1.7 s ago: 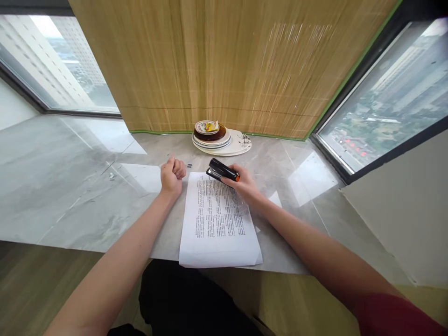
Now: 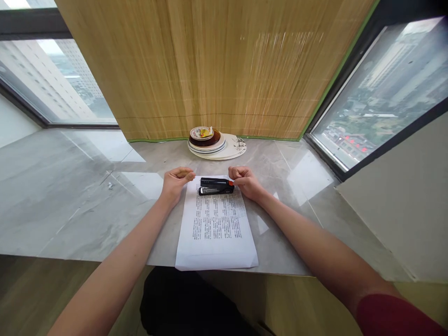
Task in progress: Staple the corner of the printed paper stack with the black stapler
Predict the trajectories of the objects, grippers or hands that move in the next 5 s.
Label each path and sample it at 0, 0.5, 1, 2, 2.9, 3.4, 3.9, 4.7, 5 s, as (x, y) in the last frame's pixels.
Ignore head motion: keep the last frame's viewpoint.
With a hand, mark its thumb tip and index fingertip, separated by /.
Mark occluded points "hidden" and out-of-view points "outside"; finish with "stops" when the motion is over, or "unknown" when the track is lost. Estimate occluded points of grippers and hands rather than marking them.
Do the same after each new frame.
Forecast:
black stapler: (216, 187) (216, 187) (216, 187) (216, 187) (213, 186) (215, 177) (219, 171) (215, 185) (212, 185)
left hand: (195, 174)/(192, 171) (183, 164)/(190, 160) (173, 162)/(188, 156) (169, 162)/(182, 157) (169, 163)/(181, 159) (194, 177)/(200, 171) (193, 177)/(198, 168) (197, 186)/(196, 176) (204, 196)/(201, 187)
right hand: (234, 185)/(244, 178) (233, 183)/(243, 178) (232, 182)/(241, 177) (231, 182)/(242, 177) (214, 192)/(211, 184) (220, 182)/(207, 181) (223, 177)/(215, 172) (210, 192)/(205, 181) (206, 201)/(197, 199)

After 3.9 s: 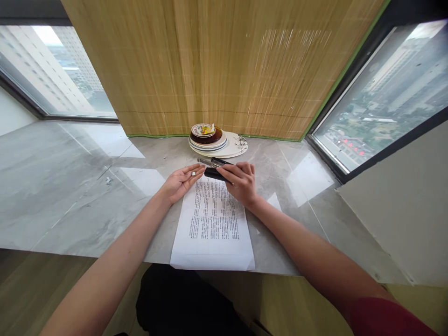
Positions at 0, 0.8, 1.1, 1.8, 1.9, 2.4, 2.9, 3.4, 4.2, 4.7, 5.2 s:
black stapler: (220, 169) (215, 184) (213, 183) (214, 183) (214, 183) (217, 185) (217, 185) (218, 179) (217, 180) (224, 177) (212, 188)
small strip of staples: hidden hidden (186, 168) (186, 168) (186, 168) (186, 168) hidden hidden (195, 181) hidden hidden
small strip of staples: (193, 174) (196, 181) hidden hidden hidden hidden (260, 165) stops
left hand: (194, 174)/(199, 166) (198, 183)/(197, 173) (204, 194)/(202, 184) (204, 189)/(202, 182) (203, 185)/(203, 181) (179, 175)/(185, 166) (181, 169)/(186, 166) (192, 169)/(193, 166) (202, 183)/(204, 180) (197, 181)/(200, 180) (201, 187)/(199, 176)
right hand: (224, 175)/(216, 170) (211, 190)/(206, 179) (206, 199)/(197, 197) (211, 195)/(202, 199) (212, 195)/(202, 198) (262, 166)/(260, 167) (221, 176)/(217, 169) (218, 182)/(213, 171) (216, 184)/(210, 172) (222, 181)/(218, 169) (210, 193)/(204, 180)

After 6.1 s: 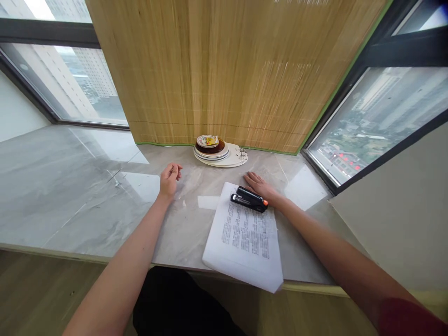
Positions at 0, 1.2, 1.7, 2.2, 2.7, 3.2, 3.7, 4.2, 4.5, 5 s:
black stapler: (250, 199) (250, 199) (236, 186) (286, 209) (270, 227) (263, 229) (263, 229) (262, 232) (260, 232) (277, 197)
left hand: (178, 163)/(181, 169) (202, 190)/(202, 190) (204, 193)/(196, 194) (225, 218)/(229, 207) (225, 217)/(228, 207) (230, 232)/(241, 225) (230, 232)/(239, 227) (229, 232)/(240, 225) (229, 233)/(240, 225) (228, 224)/(237, 216)
right hand: (244, 187)/(242, 177) (228, 182)/(225, 184) (239, 191)/(239, 185) (287, 211)/(279, 204) (269, 226)/(262, 220) (258, 227)/(244, 215) (257, 228)/(240, 219) (255, 229)/(237, 223) (255, 229)/(238, 220) (275, 199)/(268, 190)

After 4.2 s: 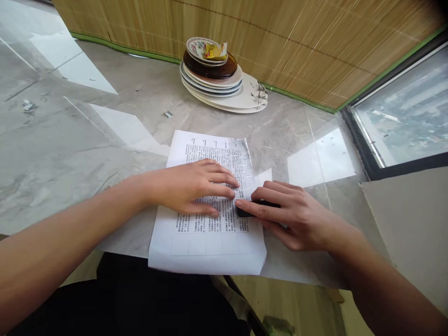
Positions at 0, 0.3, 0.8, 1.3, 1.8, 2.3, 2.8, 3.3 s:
black stapler: (260, 208) (262, 209) (300, 169) (213, 163) (222, 158) (223, 155) (221, 153) (221, 144)
left hand: (218, 215)/(238, 206) (218, 214)/(238, 205) (219, 205)/(236, 195) (181, 124)/(185, 122) (192, 149)/(207, 150) (202, 169)/(214, 150) (205, 170)/(209, 138) (169, 95)/(192, 112)
right hand: (261, 216)/(235, 205) (261, 216)/(238, 201) (308, 175)/(294, 158) (214, 169)/(209, 154) (220, 165)/(216, 153) (244, 149)/(225, 142) (249, 154)/(228, 150) (230, 155)/(218, 142)

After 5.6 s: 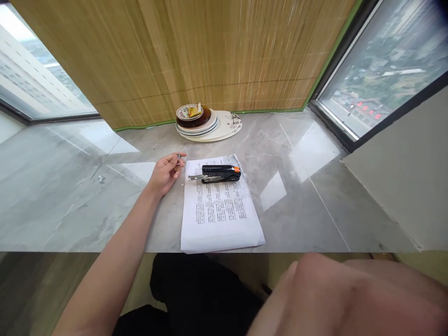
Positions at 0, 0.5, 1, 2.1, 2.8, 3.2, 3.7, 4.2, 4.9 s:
small strip of staples: (179, 161) (183, 160) hidden hidden (250, 147) stops
left hand: (182, 156)/(185, 159) (182, 157)/(187, 158) (192, 184)/(185, 185) (176, 162)/(180, 163) (180, 157)/(178, 153) (186, 162)/(184, 159) (196, 174)/(195, 168) (203, 180)/(201, 178) (201, 180)/(197, 175)

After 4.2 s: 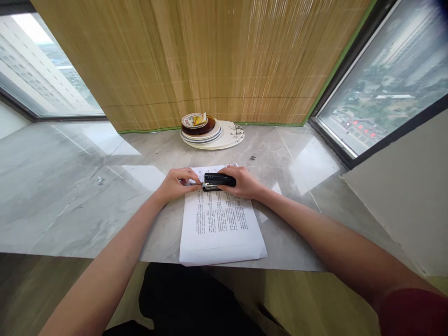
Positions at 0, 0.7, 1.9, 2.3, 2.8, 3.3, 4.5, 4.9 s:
black stapler: (219, 181) (220, 183) (247, 193) (247, 193) (247, 193) (223, 191) stops
left hand: (204, 187)/(202, 185) (202, 187)/(198, 181) (164, 161)/(153, 175) (138, 156)/(135, 172) (185, 170)/(179, 179) (198, 185)/(197, 181) stops
right hand: (220, 186)/(217, 178) (219, 188)/(217, 180) (236, 174)/(229, 164) (186, 177)/(174, 177) (217, 176)/(207, 178) (228, 203)/(221, 191) (233, 184)/(220, 182) (238, 186)/(219, 183)

